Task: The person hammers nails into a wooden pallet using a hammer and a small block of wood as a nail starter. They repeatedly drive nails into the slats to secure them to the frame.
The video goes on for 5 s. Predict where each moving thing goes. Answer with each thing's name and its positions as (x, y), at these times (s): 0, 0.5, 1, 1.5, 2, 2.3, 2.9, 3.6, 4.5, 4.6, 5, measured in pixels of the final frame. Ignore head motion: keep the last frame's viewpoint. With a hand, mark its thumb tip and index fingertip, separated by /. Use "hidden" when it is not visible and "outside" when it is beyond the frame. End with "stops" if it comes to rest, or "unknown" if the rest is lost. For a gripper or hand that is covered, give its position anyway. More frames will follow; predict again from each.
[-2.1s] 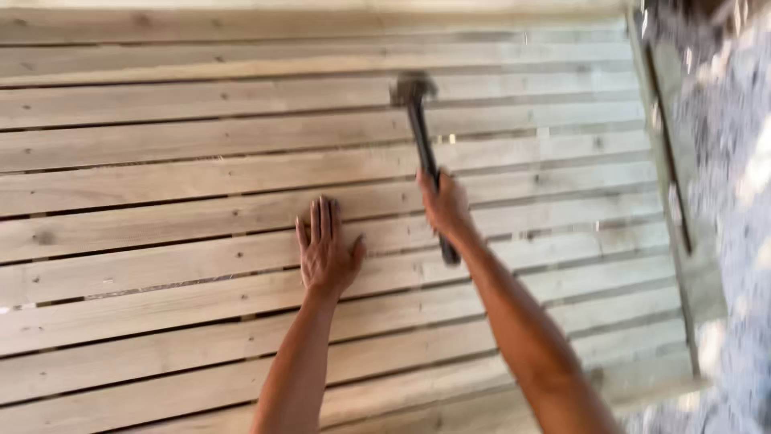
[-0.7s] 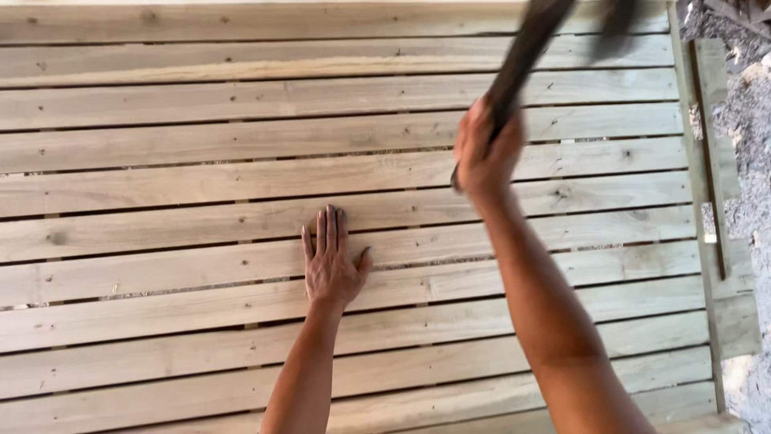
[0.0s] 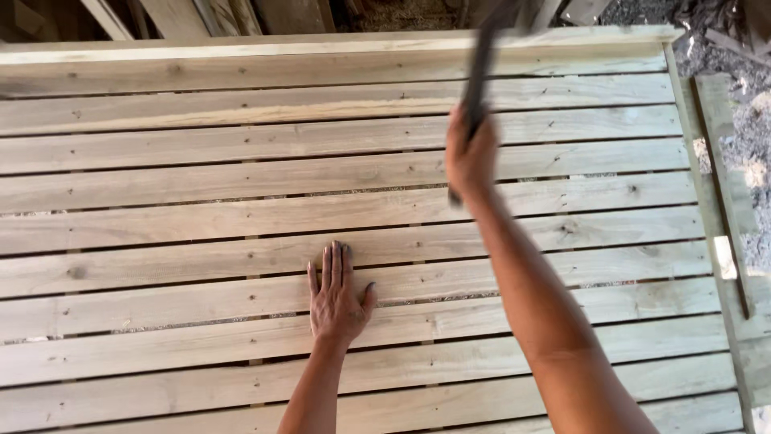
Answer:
black-handled claw hammer: (478, 82) (518, 69) (449, 102) (448, 238) (487, 420) outside outside outside outside outside outside
left hand: (371, 280)/(343, 242) (369, 280)/(342, 242) (370, 285)/(344, 245) (380, 271)/(353, 233) (412, 353)/(382, 315) (479, 428)/(449, 387) (483, 420)/(454, 385) (493, 429)/(460, 392) (494, 427)/(464, 389) (494, 431)/(470, 391) (496, 432)/(480, 391)
right hand: (457, 108)/(460, 120) (477, 103)/(476, 112) (439, 132)/(448, 143) (444, 258)/(452, 265) outside outside outside outside outside outside outside

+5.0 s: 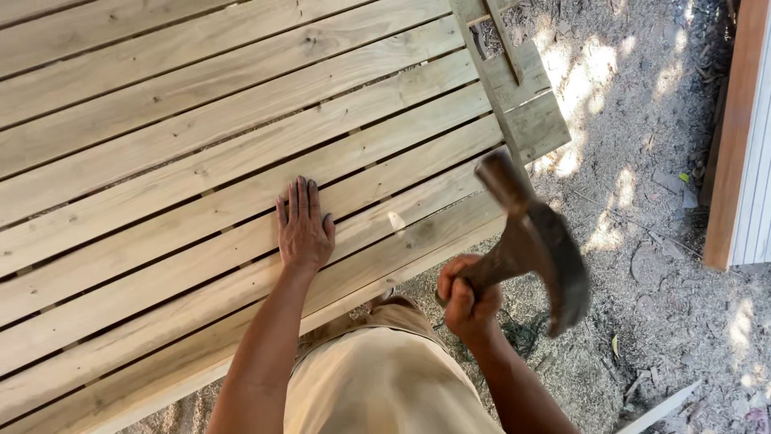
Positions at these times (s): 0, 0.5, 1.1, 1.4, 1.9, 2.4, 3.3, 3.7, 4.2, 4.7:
black-handled claw hammer: (496, 265) (463, 206) (485, 169) (394, 192) (389, 192) (472, 170) (393, 128) (387, 142) (394, 121) (384, 167)
left hand: (330, 214)/(311, 180) (331, 214)/(312, 179) (335, 213)/(315, 177) (335, 212)/(316, 176) (335, 209)/(313, 171) (328, 203)/(303, 164) (331, 206)/(308, 163) (333, 202)/(311, 160) (303, 159)/(280, 119) (302, 155)/(278, 114)
right hand: (452, 277)/(449, 273) (431, 245)/(428, 246) (444, 206)/(437, 214) (383, 207)/(390, 218) (381, 213)/(388, 223) (417, 187)/(415, 188) (388, 156)/(395, 168) (379, 152)/(387, 165) (388, 140)/(389, 155) (379, 173)/(387, 187)

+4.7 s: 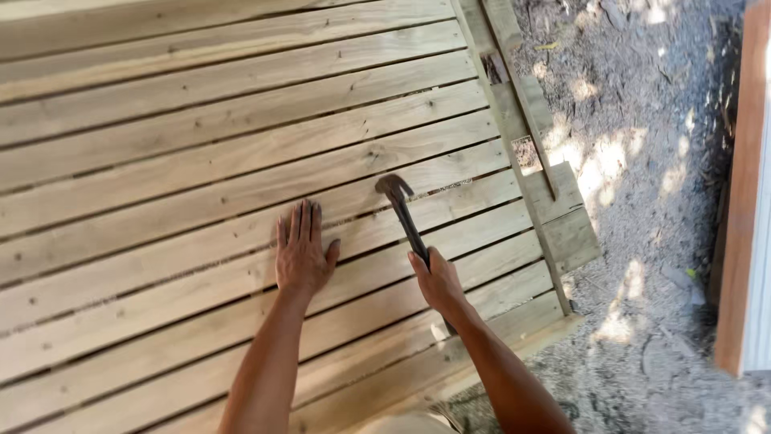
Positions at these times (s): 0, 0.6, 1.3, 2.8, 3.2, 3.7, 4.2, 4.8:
black-handled claw hammer: (414, 239) (421, 171) (403, 192) (439, 111) (568, 118) (487, 193) (469, 210) (449, 168)
left hand: (337, 232)/(313, 196) (337, 231)/(312, 194) (338, 230)/(314, 193) (346, 232)/(323, 194) (337, 230)/(310, 195) (328, 222)/(303, 198) (330, 234)/(304, 211) (328, 228)/(305, 199)
right hand: (411, 245)/(418, 257) (413, 191)/(417, 200) (397, 200)/(406, 214) (430, 138)/(429, 153) (517, 143)/(507, 138) (476, 208)/(476, 211) (464, 220)/(462, 222) (447, 184)/(446, 192)

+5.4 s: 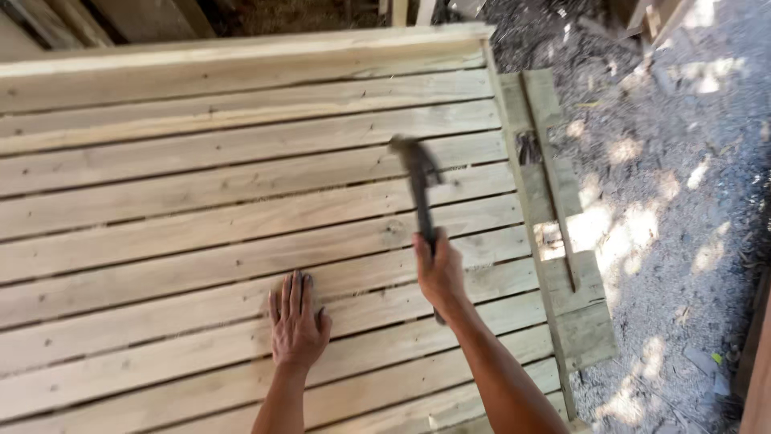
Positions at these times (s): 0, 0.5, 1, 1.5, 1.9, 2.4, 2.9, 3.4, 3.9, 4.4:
black-handled claw hammer: (424, 217) (419, 215) (410, 214) (407, 217) (479, 87) (413, 119) (413, 146) (434, 101) (437, 78) (400, 219)
right hand: (419, 240)/(425, 247) (414, 228)/(421, 247) (400, 219)/(410, 229) (400, 219)/(408, 230) (450, 146)/(442, 162) (410, 150)/(414, 169) (405, 168)/(413, 186) (422, 116)/(423, 132) (417, 118)/(416, 127) (391, 232)/(398, 245)

